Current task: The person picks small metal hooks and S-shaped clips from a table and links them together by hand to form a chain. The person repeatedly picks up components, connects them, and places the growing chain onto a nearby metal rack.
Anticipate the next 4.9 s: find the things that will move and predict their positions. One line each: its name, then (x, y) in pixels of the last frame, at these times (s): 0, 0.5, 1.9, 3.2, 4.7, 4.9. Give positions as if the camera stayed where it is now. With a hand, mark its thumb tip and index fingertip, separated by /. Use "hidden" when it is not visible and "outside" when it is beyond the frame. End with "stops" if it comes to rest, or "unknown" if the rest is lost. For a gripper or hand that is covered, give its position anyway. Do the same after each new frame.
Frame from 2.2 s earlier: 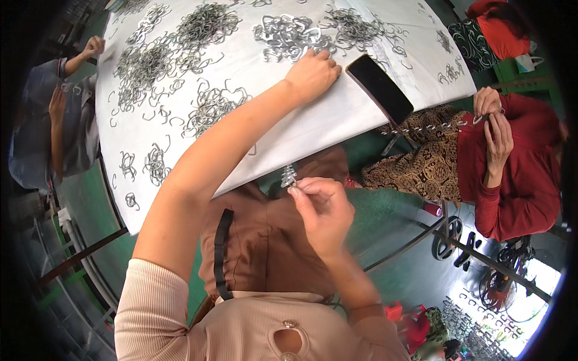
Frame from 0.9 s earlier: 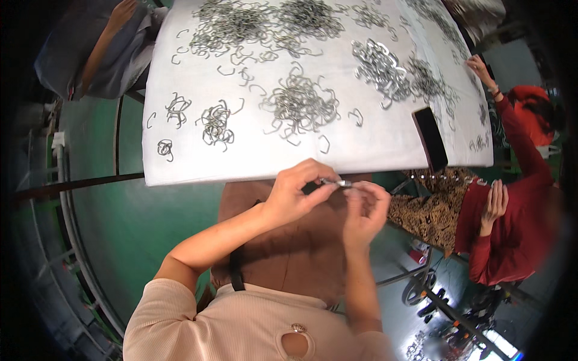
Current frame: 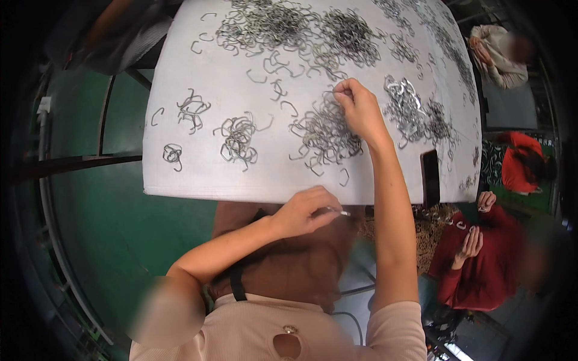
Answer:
metal hook chain: (336, 212) (342, 208) (363, 217) (336, 213) (361, 223) (365, 221)
thin metal hook: (335, 92) (367, 217) hidden hidden hidden hidden
thin metal hook: hidden hidden hidden (284, 59) (374, 227) (376, 227)
left hand: (333, 216)/(336, 210) (341, 211)/(343, 205) (378, 144)/(379, 132) (333, 216)/(337, 211) (355, 223)/(363, 214) (381, 128)/(385, 122)
right hand: (337, 95)/(337, 93) (369, 222)/(370, 221) (366, 224)/(366, 222) (284, 58)/(289, 58) (373, 231)/(381, 233) (375, 232)/(383, 237)

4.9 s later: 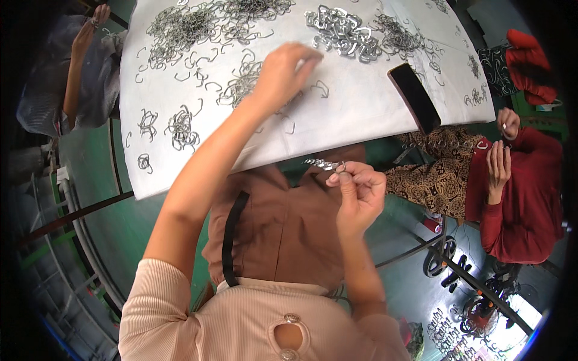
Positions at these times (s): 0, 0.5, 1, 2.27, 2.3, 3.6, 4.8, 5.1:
metal hook chain: (322, 164) (315, 163) (305, 169) (288, 170) (291, 170) (310, 157) (290, 163) (293, 167)
thin metal hook: (340, 167) (330, 168) (317, 166) hidden hidden hidden hidden hidden
thick silver clip: hidden (318, 39) (313, 134) hidden hidden hidden hidden hidden
thin metal hook: hidden hidden hidden (199, 65) (200, 64) (323, 157) hidden hidden
left hand: (313, 62)/(318, 55) (307, 45)/(311, 38) (305, 141)/(305, 132) (297, 176)/(296, 168) (297, 177)/(296, 169) (310, 58)/(312, 51) (294, 168)/(296, 159) (290, 173)/(292, 165)
right hand: (342, 174)/(355, 177) (331, 175)/(344, 176) (320, 171)/(332, 171) (199, 66)/(209, 59) (199, 67)/(209, 60) (323, 167)/(341, 163) (306, 170)/(320, 164) (329, 122)/(332, 115)

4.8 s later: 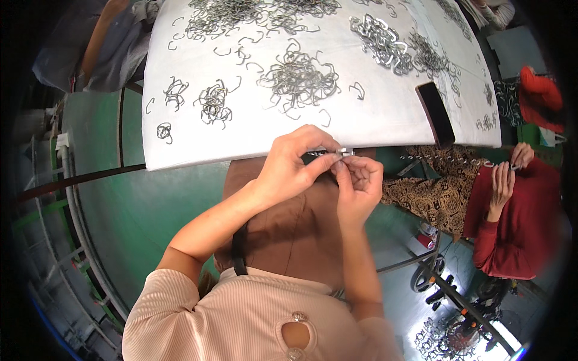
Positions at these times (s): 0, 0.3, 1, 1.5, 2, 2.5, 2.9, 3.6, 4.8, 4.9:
metal hook chain: (325, 153) (325, 159) (323, 165) (324, 158) (330, 157) (349, 157) (348, 154) (343, 161) (328, 160) (324, 159)
thick silver clip: (344, 152) (335, 160) hidden hidden hidden hidden hidden hidden hidden hidden
thin metal hook: hidden hidden hidden (301, 58) (348, 155) hidden hidden hidden hidden hidden
thick silver clip: hidden hidden hidden hidden hidden hidden hidden (348, 46) (339, 157) (336, 161)
left hand: (330, 159)/(334, 150) (322, 164)/(325, 156) (321, 169)/(324, 162) (321, 164)/(324, 157) (326, 163)/(329, 152) (360, 56)/(365, 48) (370, 36)/(377, 35) (342, 46)/(345, 41) (328, 163)/(327, 162) (324, 165)/(326, 159)
right hand: (338, 163)/(351, 159) (366, 122)/(369, 116) (280, 42)/(276, 35) (302, 64)/(302, 59) (350, 161)/(360, 157) (356, 169)/(365, 169) (352, 167)/(361, 167) (347, 172)/(356, 173) (331, 169)/(342, 168) (335, 171)/(345, 167)

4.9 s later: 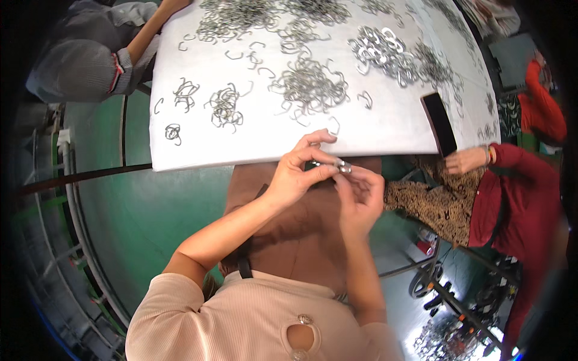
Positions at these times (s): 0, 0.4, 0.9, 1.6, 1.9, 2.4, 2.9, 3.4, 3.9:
metal hook chain: (332, 166) (334, 172) (334, 177) (338, 176) (328, 158) (336, 161) (344, 164) (351, 166) (345, 170)
thin metal hook: hidden hidden (304, 46) (318, 74) (355, 157) (353, 164) hidden hidden hidden
thick silver clip: hidden hidden hidden hidden hidden hidden hidden (366, 60) (358, 123)
left hand: (333, 172)/(335, 166) (326, 180)/(328, 172) (326, 184)/(328, 175) (327, 181)/(330, 174) (327, 165)/(327, 157) (322, 160)/(326, 148) (366, 61)/(363, 52) (366, 53)/(364, 56) (349, 122)/(348, 114)
right hand: (343, 177)/(352, 174) (310, 56)/(312, 47) (305, 47)/(309, 42) (320, 77)/(321, 74) (357, 162)/(362, 162) (348, 172)/(351, 169) (351, 176)/(355, 175) (352, 178)/(356, 177) (349, 181)/(354, 179)

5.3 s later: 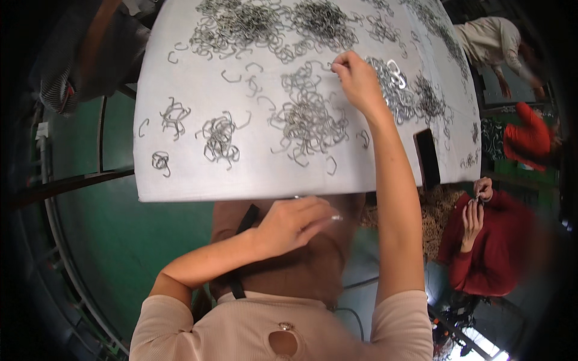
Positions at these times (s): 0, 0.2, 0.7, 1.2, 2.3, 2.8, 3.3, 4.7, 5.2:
metal hook chain: (332, 218) (334, 215) (349, 223) (349, 218) (355, 215) (345, 232) (331, 232) (334, 240) (334, 241)
thin metal hook: (329, 66) (362, 142) (364, 223) hidden hidden hidden hidden hidden hidden
thick silver clip: hidden hidden hidden (368, 97) (364, 215) hidden hidden hidden hidden
left hand: (325, 222)/(335, 215) (324, 219)/(333, 210) (340, 225)/(345, 218) (352, 94)/(369, 92) (350, 221)/(360, 213) (329, 238)/(340, 227) (319, 238)/(325, 227) (322, 245)/(331, 236) (325, 245)/(328, 237)
right hand: (333, 67)/(337, 65) (365, 150)/(372, 143) (360, 230)/(373, 234) (356, 233)/(369, 239) (355, 221)/(369, 218) (311, 129)/(311, 116) (313, 95)/(312, 91) (328, 110)/(313, 110) (326, 106)/(309, 105)

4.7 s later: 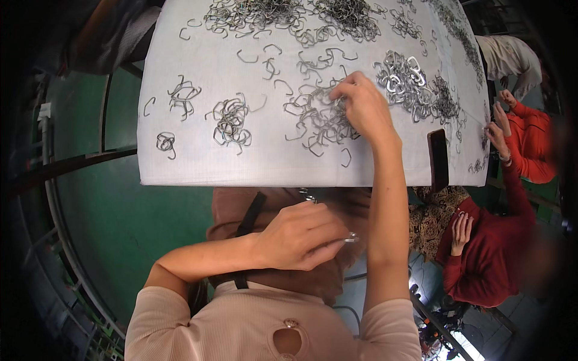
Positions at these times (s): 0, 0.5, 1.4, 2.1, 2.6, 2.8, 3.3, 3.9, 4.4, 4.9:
metal hook chain: (347, 237) (347, 238) (348, 242) (348, 245) stops
left hand: (334, 241)/(344, 233) (337, 242)/(341, 235) (336, 246)/(346, 238) (337, 249)/(344, 242) stops
right hand: (348, 102)/(333, 101) (347, 98)/(330, 95) (344, 114)/(330, 110) (349, 115)/(337, 109) (365, 129)/(356, 123) (363, 137)/(356, 132) (332, 140)/(332, 134) (332, 108)/(322, 102) (322, 116)/(311, 109) (318, 114)/(315, 111)

